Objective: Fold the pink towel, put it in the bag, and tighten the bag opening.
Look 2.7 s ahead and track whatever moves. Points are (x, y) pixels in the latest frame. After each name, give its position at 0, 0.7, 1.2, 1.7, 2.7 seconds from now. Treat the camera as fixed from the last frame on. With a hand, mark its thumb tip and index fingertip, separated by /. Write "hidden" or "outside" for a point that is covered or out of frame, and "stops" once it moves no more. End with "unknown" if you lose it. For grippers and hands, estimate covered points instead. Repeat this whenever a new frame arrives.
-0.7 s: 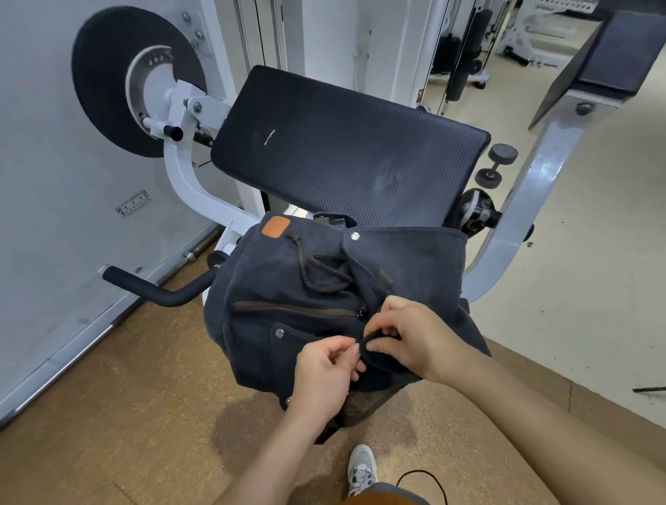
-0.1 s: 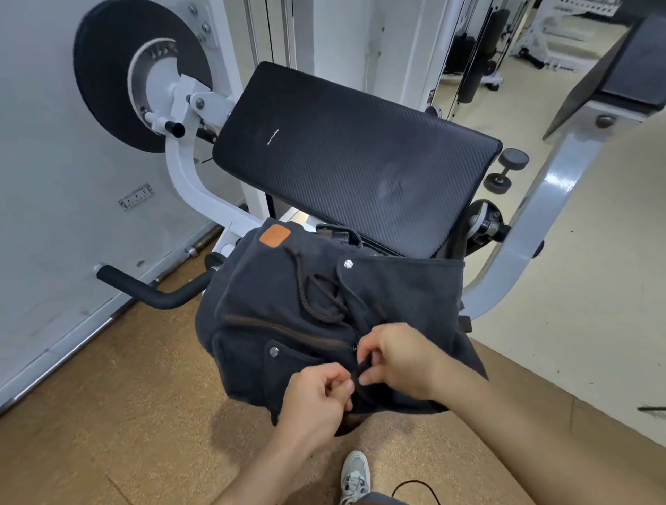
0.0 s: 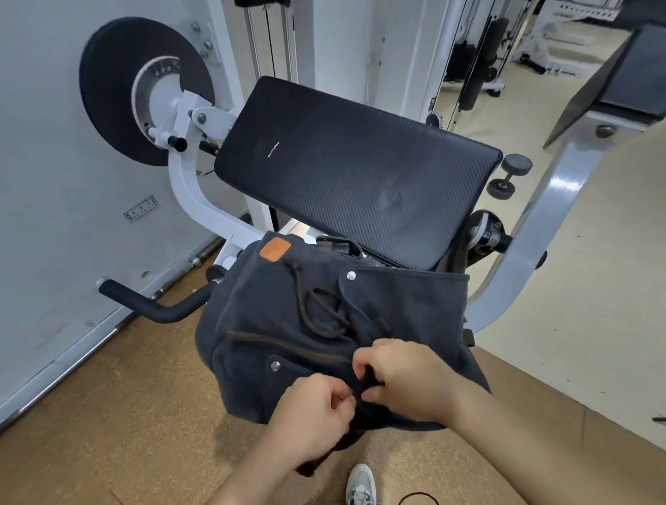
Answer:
dark gray canvas backpack: (335, 335) (377, 317) (355, 312) (353, 308) (347, 307)
left hand: (351, 398)/(353, 416) (420, 235)/(430, 223) (374, 258)/(372, 261) (382, 257)/(376, 256) (377, 252)/(379, 250)
right hand: (358, 384)/(354, 367) (426, 206)/(416, 234) (397, 244)/(391, 240) (386, 246)/(381, 249) (385, 251)/(392, 232)

